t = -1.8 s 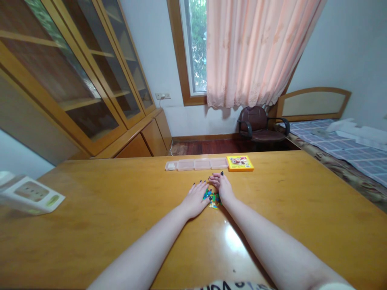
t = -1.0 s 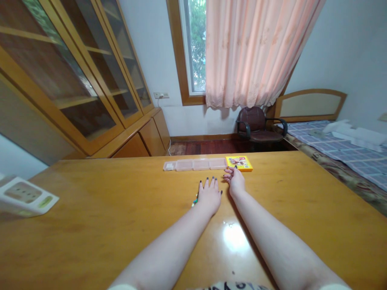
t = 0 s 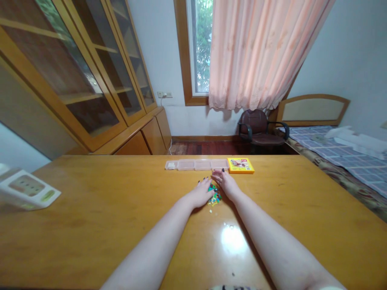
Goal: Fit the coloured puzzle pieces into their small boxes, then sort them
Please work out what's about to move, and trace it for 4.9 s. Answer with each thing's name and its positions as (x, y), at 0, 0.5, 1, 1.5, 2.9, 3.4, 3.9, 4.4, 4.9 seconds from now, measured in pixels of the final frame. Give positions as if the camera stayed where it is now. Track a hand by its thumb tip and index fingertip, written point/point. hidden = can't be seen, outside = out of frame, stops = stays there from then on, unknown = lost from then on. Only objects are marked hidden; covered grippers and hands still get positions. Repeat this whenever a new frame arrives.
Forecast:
left hand: (214, 192)/(213, 180) (200, 184)/(205, 183) (203, 186)/(208, 184) (202, 184)/(206, 183) (202, 186)/(209, 183) (204, 188)/(210, 184) (202, 186)/(208, 183) (205, 187)/(211, 183) (205, 188)/(210, 187)
right hand: (220, 170)/(216, 173) (219, 183)/(212, 181) (213, 186)/(211, 180) (213, 188)/(209, 182) (217, 185)/(212, 186) (218, 183)/(213, 184) (217, 184)/(212, 181) (219, 177)/(217, 180) (216, 181)/(212, 183)

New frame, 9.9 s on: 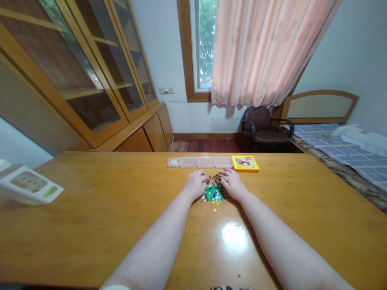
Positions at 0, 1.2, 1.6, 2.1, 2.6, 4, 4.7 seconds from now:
left hand: (205, 182)/(211, 182) (202, 185)/(203, 188) (207, 188)/(211, 187) (205, 186)/(210, 182) (208, 188)/(214, 183) (203, 183)/(206, 184) (204, 183)/(208, 182)

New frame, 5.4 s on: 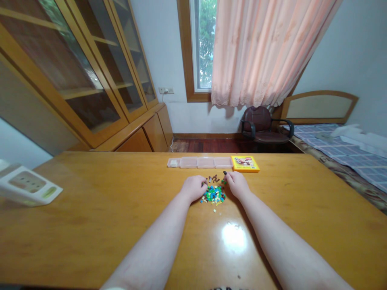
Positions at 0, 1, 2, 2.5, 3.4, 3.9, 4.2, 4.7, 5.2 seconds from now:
left hand: (206, 185)/(208, 186) (209, 185)/(208, 188) (208, 185)/(210, 187) (211, 187)/(209, 191) (210, 186)/(210, 190) (212, 189)/(216, 185) (212, 191)/(217, 188) (215, 193)/(220, 188) (216, 194)/(220, 190)
right hand: (225, 174)/(225, 182) (221, 178)/(219, 185) (216, 184)/(216, 189) (217, 182)/(216, 186) (217, 181)/(217, 187) (223, 175)/(223, 184) (224, 176)/(225, 186) (224, 175)/(225, 186) (223, 176)/(222, 184)

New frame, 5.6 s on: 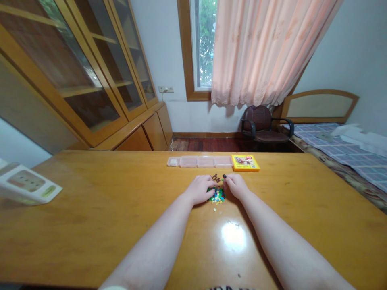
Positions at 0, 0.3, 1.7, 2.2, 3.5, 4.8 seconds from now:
left hand: (215, 191)/(219, 188) (215, 190)/(219, 184) (214, 189)/(218, 187) (214, 189)/(214, 189) (214, 186)/(211, 191) (214, 187)/(212, 192)

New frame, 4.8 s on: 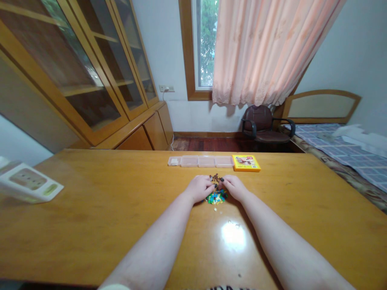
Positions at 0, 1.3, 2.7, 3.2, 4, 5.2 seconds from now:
left hand: (215, 187)/(212, 192) (209, 178)/(207, 186) (213, 184)/(213, 185) (215, 188)/(215, 191) (217, 195)/(220, 195) (217, 199)/(222, 197)

